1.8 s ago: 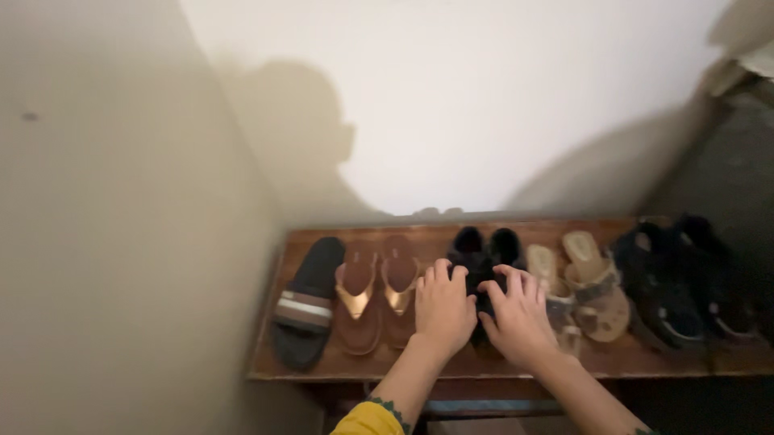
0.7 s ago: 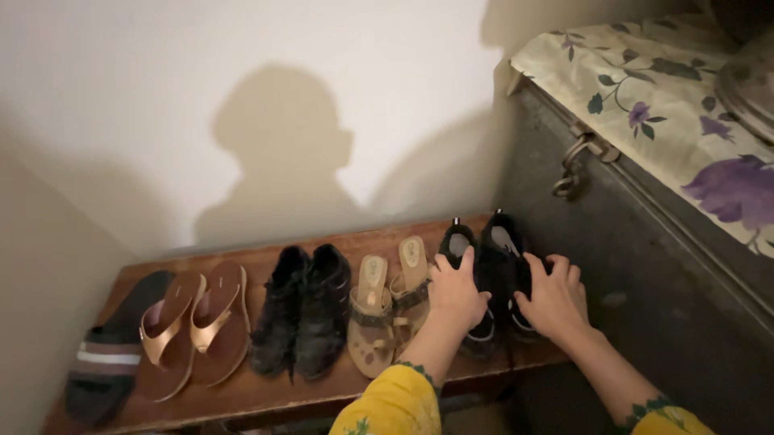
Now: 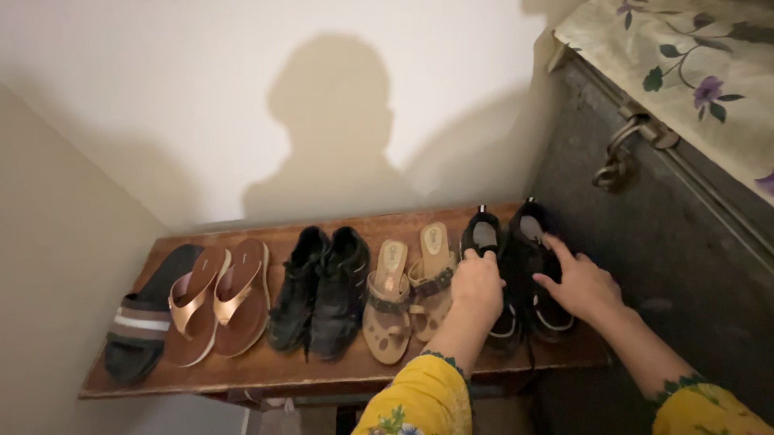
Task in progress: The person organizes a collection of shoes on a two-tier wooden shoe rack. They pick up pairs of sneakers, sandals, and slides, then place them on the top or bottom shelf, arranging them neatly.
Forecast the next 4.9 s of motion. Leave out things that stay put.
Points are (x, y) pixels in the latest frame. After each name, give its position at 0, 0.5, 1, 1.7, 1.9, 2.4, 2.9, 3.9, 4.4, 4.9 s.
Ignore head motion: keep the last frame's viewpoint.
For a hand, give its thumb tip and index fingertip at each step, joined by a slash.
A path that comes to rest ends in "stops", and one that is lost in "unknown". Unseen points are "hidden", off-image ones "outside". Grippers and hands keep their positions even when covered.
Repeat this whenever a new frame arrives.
black sneaker with white trim: (492, 278) (492, 287) (510, 338) outside outside outside (472, 411) (473, 387) stops
black sneaker with white trim: (539, 269) (547, 278) (598, 349) outside outside outside (511, 424) (519, 374) stops
left hand: (501, 284)/(487, 264) (498, 292)/(487, 282) (512, 345)/(501, 334) outside outside outside (468, 382)/(465, 372) (479, 431)/(479, 409) outside (414, 348)/(419, 329)
right hand: (540, 278)/(552, 239) (550, 284)/(560, 277) (596, 361)/(619, 358) outside outside outside (504, 421)/(516, 411) outside/(533, 427) outside/(519, 433) (484, 335)/(481, 316)

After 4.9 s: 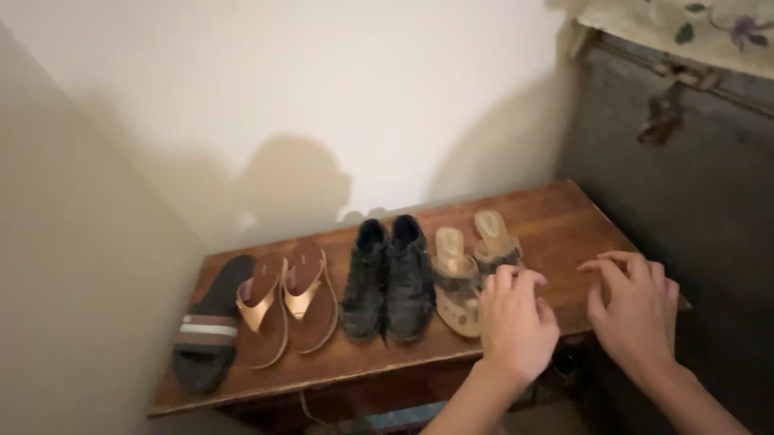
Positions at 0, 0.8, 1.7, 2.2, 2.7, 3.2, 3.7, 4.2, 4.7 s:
beige toe-loop sandal: (457, 282) (457, 282) (457, 282) (476, 298) (508, 340) outside outside (466, 431) (463, 400)
beige toe-loop sandal: (497, 250) (497, 250) (508, 262) (514, 278) (570, 328) outside outside outside (494, 406)
left hand: (540, 303)/(541, 283) (445, 299)/(436, 271) (463, 299)/(454, 264) (478, 287)/(476, 280) (508, 349)/(510, 339) outside outside outside/(468, 425) (464, 434)/(456, 410)
right hand: (596, 286)/(587, 270) (484, 270)/(489, 236) (499, 289)/(504, 260) (508, 302)/(521, 275) (545, 362)/(578, 331) outside outside outside/(506, 430) outside/(505, 413)

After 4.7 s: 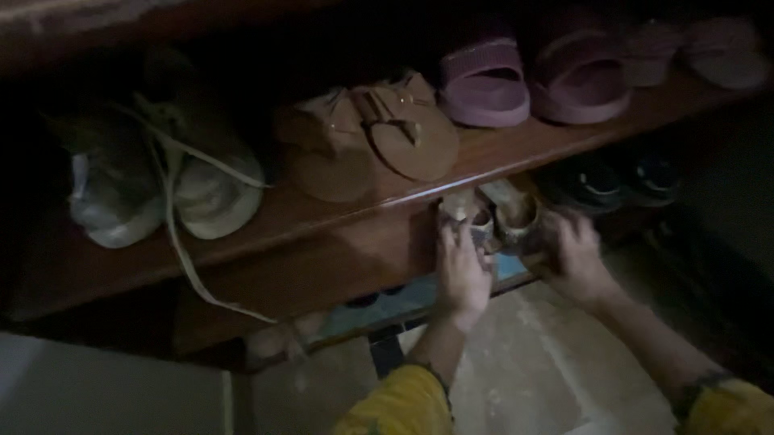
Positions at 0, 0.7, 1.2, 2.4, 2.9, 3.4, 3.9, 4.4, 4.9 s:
beige toe-loop sandal: (466, 224) (464, 222) (462, 193) stops
beige toe-loop sandal: (518, 217) (522, 211) (512, 180) stops
left hand: (480, 255)/(464, 223) (483, 239)/(470, 250) (540, 305)/(527, 286) unknown
right hand: (533, 265)/(547, 208) (548, 248)/(546, 238) (566, 277)/(593, 236) outside outside outside outside outside outside

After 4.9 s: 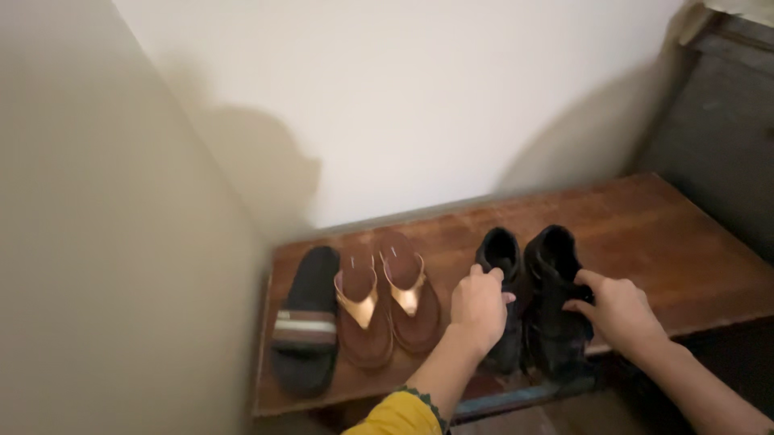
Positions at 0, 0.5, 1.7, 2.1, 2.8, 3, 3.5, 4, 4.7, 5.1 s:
worn black lace-up shoe: (501, 300) (581, 402) outside (449, 409) (442, 398) stops
worn black lace-up shoe: (558, 302) (662, 426) outside (482, 410) (482, 392) (474, 388) stops
left hand: (509, 293)/(498, 285) outside/(607, 430) outside/(448, 432) (454, 417)/(435, 392) (453, 434)/(442, 404) outside/(450, 419) outside outside/(433, 413) (371, 341)/(349, 307) (371, 331)/(355, 305)
right hand: (565, 305)/(577, 284) outside (505, 434)/(506, 413) (482, 413)/(495, 387) (480, 428)/(511, 405) outside/(510, 415) outside (466, 421)/(470, 376) (386, 335)/(390, 281) (409, 314)/(408, 285)

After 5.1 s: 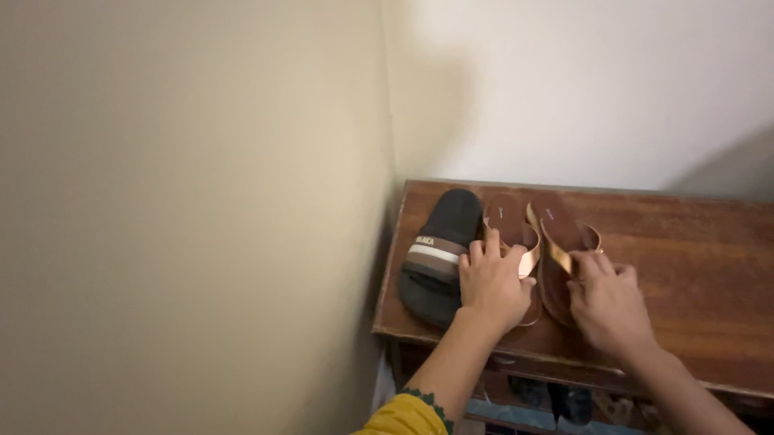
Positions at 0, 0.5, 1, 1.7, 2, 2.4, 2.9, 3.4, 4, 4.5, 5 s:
brown flip-flop with gold strap: (512, 256) (508, 260) (529, 285) outside outside outside (456, 398) (461, 383) (459, 372) (458, 379) (458, 379)
brown flip-flop with gold strap: (564, 256) (563, 267) (590, 289) outside outside outside (495, 406) (504, 389) (497, 380) (490, 382) (490, 382)
left hand: (529, 282)/(517, 249) (540, 296)/(541, 275) (552, 336)/(566, 314) outside outside outside (461, 389)/(460, 378) (466, 401)/(447, 389) (467, 395)/(452, 383) outside (467, 361)/(450, 331)
right hand: (569, 283)/(575, 253) (569, 290)/(572, 269) (607, 328)/(609, 304) outside outside outside (492, 402)/(488, 395) (496, 424)/(519, 426) (500, 410)/(509, 401) outside (509, 376)/(511, 353)

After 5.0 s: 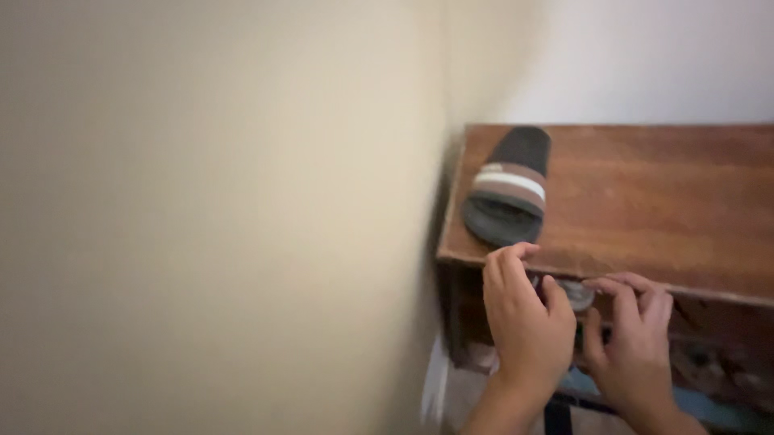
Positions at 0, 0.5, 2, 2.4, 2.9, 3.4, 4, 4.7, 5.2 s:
black slide with striped strap: (508, 187) (517, 193) outside (514, 421) (488, 342) (491, 331) stops
left hand: (550, 281)/(532, 249) (498, 223)/(473, 195) outside outside (493, 366)/(486, 372) (512, 394)/(504, 389) outside/(605, 424) outside outside
right hand: (592, 311)/(595, 285) (503, 228)/(514, 174) outside outside/(526, 408) (501, 353)/(508, 322) (513, 381)/(508, 335) outside/(649, 406) outside unknown

